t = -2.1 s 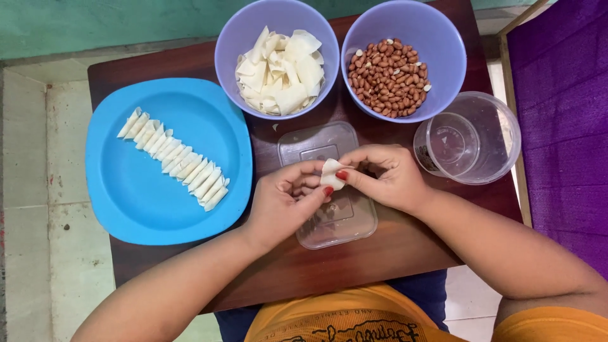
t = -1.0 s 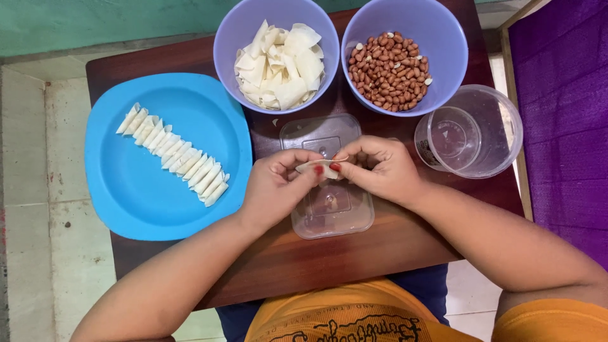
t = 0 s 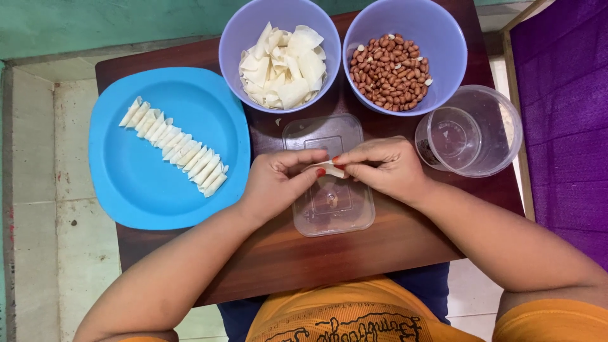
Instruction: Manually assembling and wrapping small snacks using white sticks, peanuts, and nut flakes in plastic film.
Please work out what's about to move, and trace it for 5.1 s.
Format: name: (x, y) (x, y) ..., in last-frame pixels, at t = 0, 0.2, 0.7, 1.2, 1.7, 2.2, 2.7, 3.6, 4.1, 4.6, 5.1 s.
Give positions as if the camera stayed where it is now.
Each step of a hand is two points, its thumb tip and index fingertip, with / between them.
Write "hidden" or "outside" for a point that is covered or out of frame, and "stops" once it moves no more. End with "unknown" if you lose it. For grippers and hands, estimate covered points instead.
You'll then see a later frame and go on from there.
white pastry wrapper: (332, 169) (335, 169) (330, 172) (323, 160) (331, 162) (333, 159) (330, 162) (342, 190) (346, 178) (348, 179) (337, 155)
left hand: (320, 168)/(325, 150) (318, 173)/(324, 163) (320, 169)/(325, 152) (320, 166)/(305, 125) (338, 192)/(317, 130) (334, 185)/(315, 124) (325, 171)/(307, 119) (340, 197)/(328, 135) (340, 200)/(327, 133) (342, 199)/(348, 193) (333, 183)/(337, 175)
right hand: (343, 165)/(336, 160) (347, 162)/(339, 153) (344, 166)/(338, 171) (350, 155)/(340, 134) (347, 155)/(354, 146) (346, 153)/(354, 147) (343, 159)/(346, 150) (338, 175)/(336, 142) (342, 156)/(346, 132) (339, 155)/(342, 141) (342, 171)/(339, 137)

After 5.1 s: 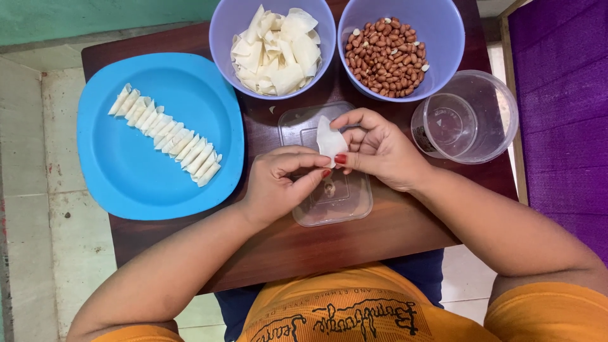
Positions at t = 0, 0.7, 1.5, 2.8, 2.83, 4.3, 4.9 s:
white pastry wrapper: (331, 142) (324, 156) (320, 159) (325, 149) (326, 149) (327, 150) (322, 148)
left hand: (326, 170)/(330, 162) (315, 159)/(302, 142) (308, 149)/(296, 127) (323, 170)/(318, 163) (321, 171)/(319, 164) (320, 175)/(320, 169) (322, 174)/(322, 167)
right hand: (336, 158)/(332, 124) (339, 158)/(329, 132) (334, 157)/(325, 124) (467, 90)/(457, 75) (457, 79)/(450, 65) (372, 50)/(359, 46) (335, 157)/(331, 154)

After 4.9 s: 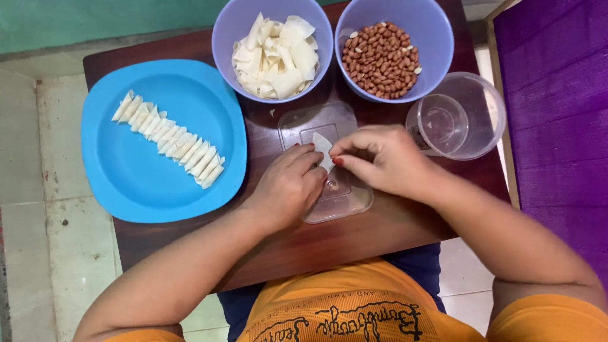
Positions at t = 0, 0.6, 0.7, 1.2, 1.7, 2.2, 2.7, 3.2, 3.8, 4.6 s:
right hand: (337, 158)/(333, 156) (335, 163)/(331, 165) (334, 165)/(333, 165) (337, 168)/(335, 169) (330, 170)/(331, 167) (331, 169)/(334, 168) (342, 158)/(334, 161) (343, 159)/(335, 161) (329, 169)/(332, 164) (341, 161)/(329, 158)

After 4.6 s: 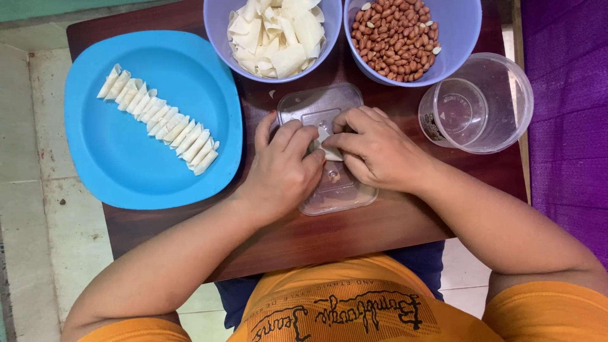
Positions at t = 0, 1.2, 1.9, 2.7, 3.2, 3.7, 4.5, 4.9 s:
left hand: (322, 156)/(319, 154) (326, 157)/(321, 156) (323, 152)/(319, 153) (323, 154)/(318, 150) (321, 150)/(318, 147) (322, 149)/(317, 146) (323, 146)/(319, 137) (321, 146)/(318, 147)
right hand: (344, 150)/(332, 146) (333, 162)/(335, 156) (334, 156)/(336, 149) (332, 156)/(335, 149) (332, 152)/(336, 146) (331, 146)/(333, 142) (331, 141)/(332, 137) (329, 148)/(328, 140)

